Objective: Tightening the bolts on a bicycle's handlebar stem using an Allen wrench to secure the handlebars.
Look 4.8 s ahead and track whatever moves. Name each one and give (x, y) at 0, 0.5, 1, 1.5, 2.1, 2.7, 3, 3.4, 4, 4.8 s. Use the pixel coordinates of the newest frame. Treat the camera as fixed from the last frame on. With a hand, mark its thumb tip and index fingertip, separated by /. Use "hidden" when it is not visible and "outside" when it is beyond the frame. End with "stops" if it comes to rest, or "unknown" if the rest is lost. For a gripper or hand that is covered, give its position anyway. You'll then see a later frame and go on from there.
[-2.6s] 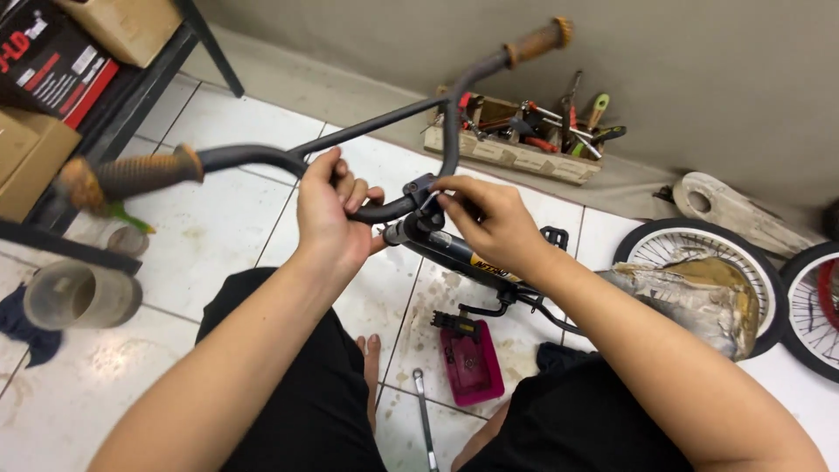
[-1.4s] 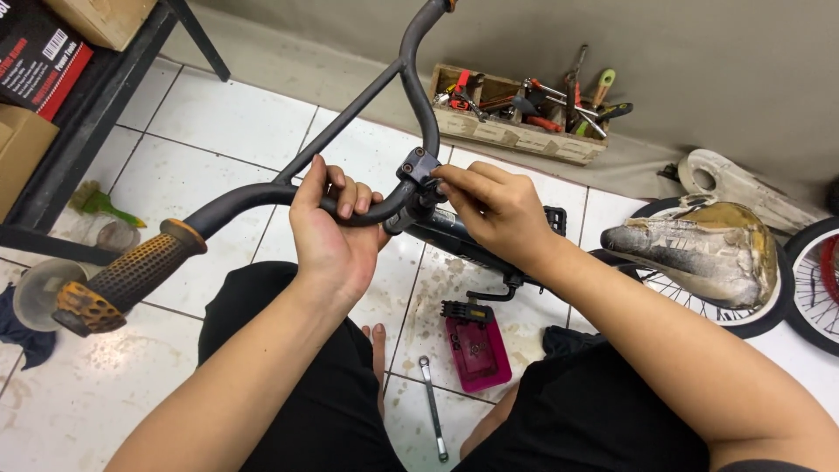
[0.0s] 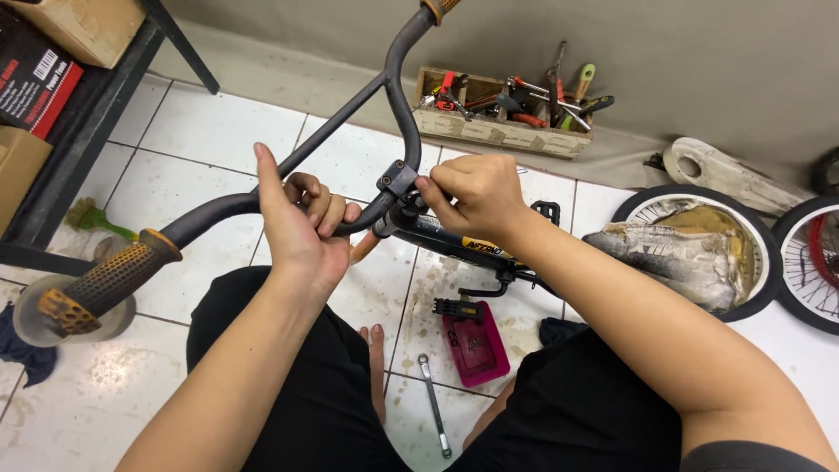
black BMX bicycle with orange grips: (417, 226) (417, 229) (425, 222) (419, 222) (400, 235) (421, 236) (425, 235) (430, 234) (432, 238) (416, 254)
silver Allen wrench: (452, 190) (458, 182) (462, 172) (456, 162) (456, 183) (449, 181) (446, 175) (442, 165) (418, 165) (406, 183)
left hand: (262, 150)/(302, 191) (262, 152)/(311, 198) (266, 157)/(311, 204) (261, 151)/(305, 199) (256, 143)/(300, 189) (263, 150)/(305, 197) (274, 157)/(311, 196) (277, 157)/(313, 199) (276, 158)/(313, 205) (258, 150)/(298, 166)
right hand: (421, 174)/(451, 200) (425, 177)/(462, 200) (422, 183)/(460, 195) (409, 191)/(443, 188) (433, 160)/(502, 116) (480, 112)/(481, 135) (458, 108)/(471, 123) (434, 104)/(453, 108) (360, 112)/(395, 114) (349, 125)/(371, 127)

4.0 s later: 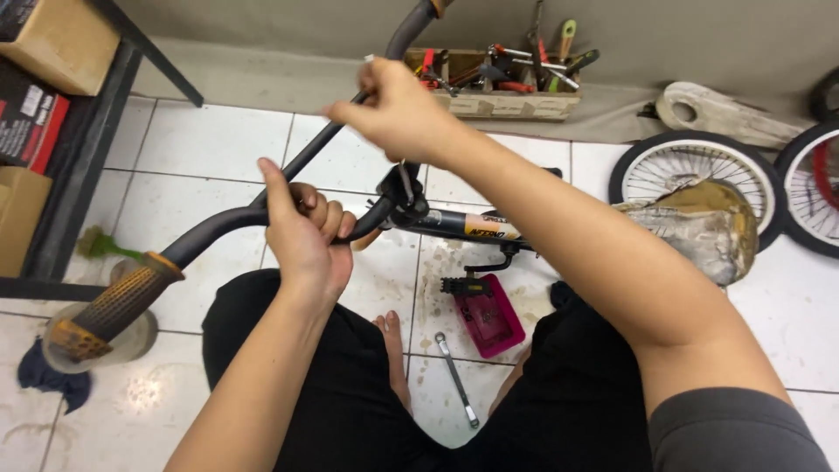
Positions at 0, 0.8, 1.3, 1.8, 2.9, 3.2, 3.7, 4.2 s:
black BMX bicycle with orange grips: (419, 220) (407, 238) (409, 238) (404, 237) (407, 229) (392, 206) (387, 203) (379, 212)
silver Allen wrench: (396, 151) (386, 170) (382, 167) (384, 150) (393, 92) (398, 152) (420, 171) (408, 178)
left hand: (255, 165)/(299, 205) (237, 160)/(279, 170) (170, 163)/(227, 203) (151, 171)/(221, 207) (156, 162)/(214, 207) (139, 182)/(204, 208) (136, 182)/(204, 206) (132, 175)/(204, 209)
right hand: (331, 108)/(365, 104) (321, 122)/(344, 121) (322, 128)/(355, 139) (386, 125)/(366, 112) (373, 120)/(360, 110) (398, 171)/(380, 147) (413, 174)/(401, 166) (388, 176)/(386, 186)

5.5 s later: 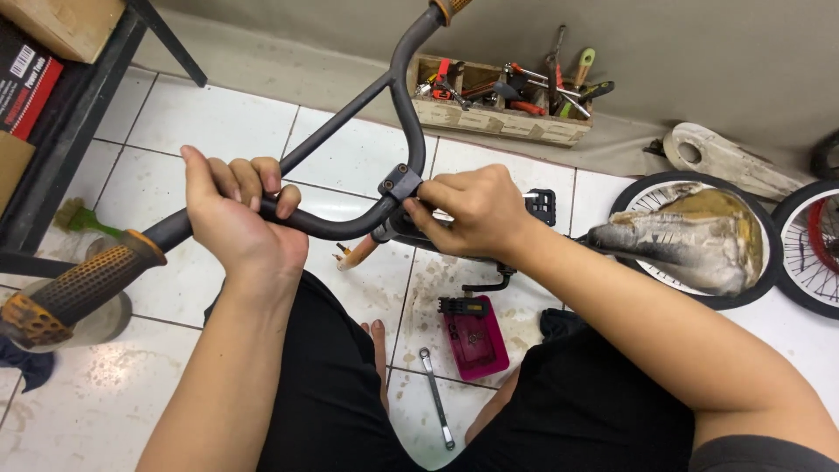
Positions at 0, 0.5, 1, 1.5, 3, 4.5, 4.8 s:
black BMX bicycle with orange grips: (406, 228) (414, 245) (418, 231) (405, 208) (400, 217) (404, 230) (402, 237)
silver Allen wrench: (448, 201) (468, 198) (452, 182) (435, 169) (431, 166) (456, 185) (442, 197)
left hand: (172, 147)/(222, 201) (199, 131)/(231, 192) (159, 153)/(216, 192) (158, 162)/(232, 187) (151, 158)/(231, 197) (161, 126)/(221, 189) (156, 136)/(218, 193)
right hand: (412, 199)/(426, 208) (423, 221)/(445, 225) (445, 185)/(441, 197) (425, 165)/(416, 176) (418, 162)/(414, 177) (416, 193)/(427, 199) (411, 206)/(422, 217)

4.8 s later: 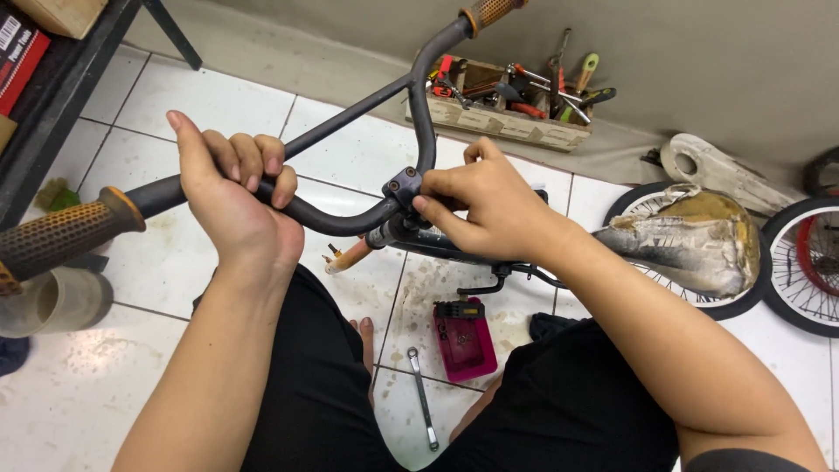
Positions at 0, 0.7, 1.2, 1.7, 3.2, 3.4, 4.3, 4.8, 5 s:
black BMX bicycle with orange grips: (409, 233) (410, 217) (405, 213) (404, 213) (411, 225) (411, 217) stops
silver Allen wrench: (452, 195) (447, 184) (442, 179) (441, 177) (443, 166) (448, 186) (441, 170) (441, 163) (440, 161)
left hand: (163, 115)/(223, 179) (151, 140)/(226, 187) (154, 137)/(229, 183) (156, 130)/(226, 182) (151, 146)/(215, 186) (151, 153)/(224, 186) (150, 160)/(231, 192) (184, 152)/(239, 195) (203, 153)/(253, 189)
right hand: (420, 202)/(431, 215) (439, 181)/(437, 202) (423, 175)/(425, 190) (422, 170)/(419, 182) (446, 172)/(437, 180) (435, 189)/(423, 191) (424, 171)/(421, 176) (427, 164)/(423, 170) (427, 162)/(425, 166)

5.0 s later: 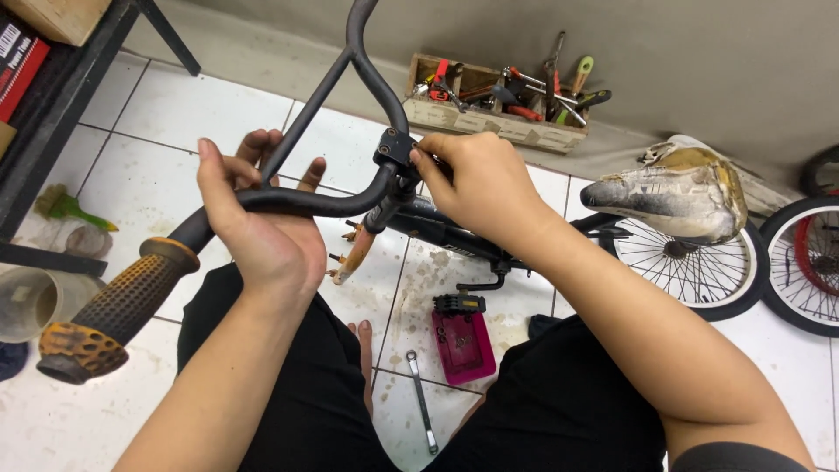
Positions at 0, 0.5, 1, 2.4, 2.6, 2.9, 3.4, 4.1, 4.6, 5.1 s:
silver Allen wrench: (437, 161) (435, 160) (442, 145) (438, 166) (437, 164) (437, 158) (442, 167) (459, 131) (428, 154) (429, 147)
left hand: (200, 157)/(250, 192) (247, 143)/(302, 172) (251, 134)/(303, 162) (259, 147)/(296, 174) (260, 144)/(297, 176) (257, 140)/(296, 170) (267, 134)/(298, 169) (258, 138)/(291, 165) (275, 150)/(310, 169) (275, 152)/(312, 169)
right hand: (424, 163)/(422, 166) (418, 147)/(433, 161) (423, 149)/(434, 150) (421, 150)/(429, 165) (415, 164)/(434, 171) (413, 156)/(420, 165) (412, 174)/(435, 178) (442, 138)/(445, 149) (429, 155)/(422, 163) (421, 147)/(415, 153)

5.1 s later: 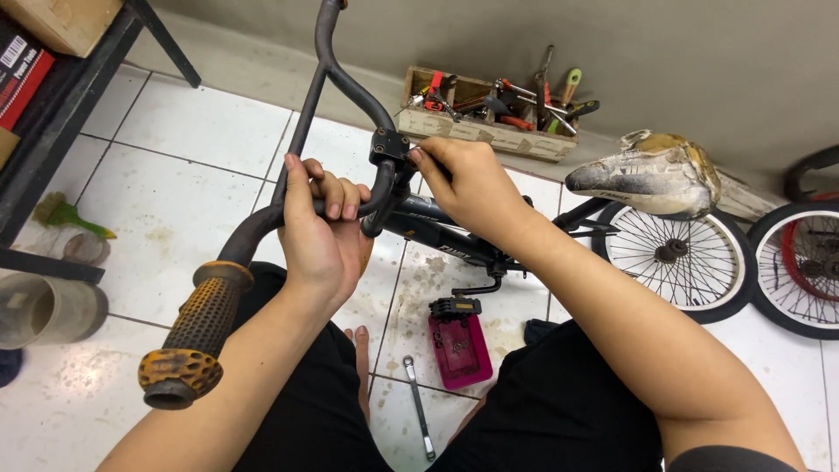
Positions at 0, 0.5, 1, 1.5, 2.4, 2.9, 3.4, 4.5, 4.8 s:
black BMX bicycle with orange grips: (401, 207) (400, 210) (402, 212) (402, 213) (416, 233) (400, 204) (411, 205) (422, 225) (420, 224)
silver Allen wrench: (426, 153) (422, 153) (418, 157) (421, 160) (458, 145) (429, 160) (427, 149) (437, 177) (451, 145)
left hand: (280, 156)/(315, 173) (287, 157)/(317, 179) (284, 161)/(315, 186) (281, 163)/(310, 190) (288, 152)/(298, 183) (299, 163)/(324, 186) (298, 162)/(321, 188) (294, 160)/(313, 185) (295, 158)/(310, 183)
right hand: (419, 153)/(413, 159) (414, 153)/(412, 152) (413, 161)/(412, 163) (415, 165)/(413, 168) (445, 162)/(447, 178) (435, 155)/(430, 179) (420, 146)/(416, 161) (422, 171)/(444, 179) (432, 158)/(452, 173)

